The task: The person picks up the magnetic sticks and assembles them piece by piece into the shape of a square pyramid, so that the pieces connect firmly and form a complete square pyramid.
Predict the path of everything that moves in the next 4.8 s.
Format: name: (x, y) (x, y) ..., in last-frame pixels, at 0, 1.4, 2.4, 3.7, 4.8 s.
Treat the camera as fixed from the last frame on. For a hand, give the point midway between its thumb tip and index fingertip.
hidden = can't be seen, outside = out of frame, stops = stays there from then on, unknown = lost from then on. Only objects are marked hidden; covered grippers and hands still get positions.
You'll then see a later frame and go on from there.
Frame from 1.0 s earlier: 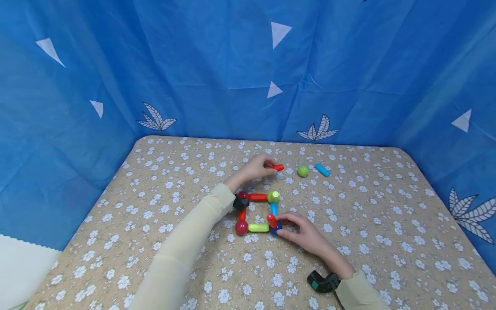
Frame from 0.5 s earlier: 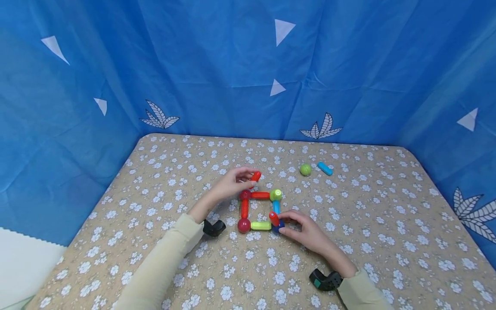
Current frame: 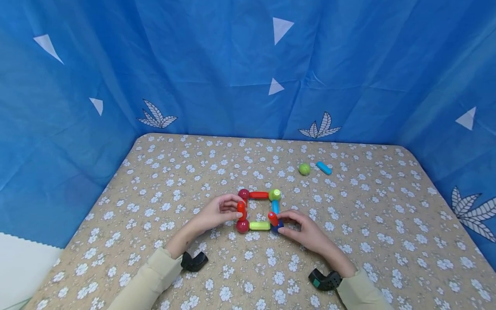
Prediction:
red magnetic stick: (241, 209) (243, 214) (251, 224) (272, 216) (272, 216)
left hand: (242, 210) (241, 191) (234, 212) (237, 190) (244, 193)
right hand: (277, 225) (277, 225) (277, 213) (282, 199) (332, 164)

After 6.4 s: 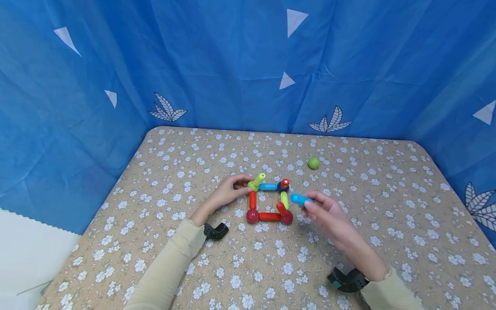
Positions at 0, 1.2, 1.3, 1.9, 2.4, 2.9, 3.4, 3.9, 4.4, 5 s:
blue magnetic stick: (301, 201) (258, 220) (259, 219) (257, 213) (260, 209) (260, 208) (260, 206) (257, 208) (258, 207) (259, 203)
left hand: (253, 185) (253, 184) (253, 184) (253, 184) (253, 185) (253, 185) (253, 185) (251, 184) (258, 208) (261, 208)
right hand: (302, 202) (256, 214) (256, 212) (255, 209) (256, 207) (255, 208) (254, 209) (276, 219) (278, 210) (278, 211)

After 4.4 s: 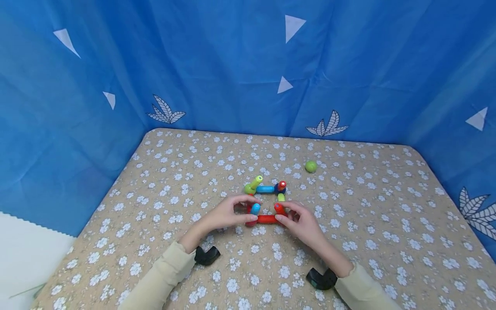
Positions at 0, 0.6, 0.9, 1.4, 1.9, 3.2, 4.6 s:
left hand: (256, 210) (258, 210) (258, 209) (258, 207) (259, 204) (256, 186) (256, 193)
right hand: (276, 213) (275, 214) (274, 212) (275, 208) (275, 206) (278, 187) (273, 193)

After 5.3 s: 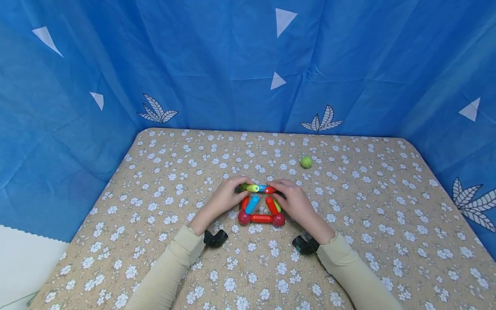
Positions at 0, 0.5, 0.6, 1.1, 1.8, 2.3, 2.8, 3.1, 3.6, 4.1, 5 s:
green magnetic ball: (306, 162) (306, 162) (306, 162) (306, 162) (306, 162) (305, 163) (291, 174) (277, 182) (262, 192) stops
left hand: (252, 192) (252, 190) (251, 188) (253, 211) (251, 213) stops
right hand: (269, 190) (269, 190) (269, 191) (270, 190) (308, 158) (301, 162) (287, 172) (273, 179) (257, 192) (259, 194) (266, 196)

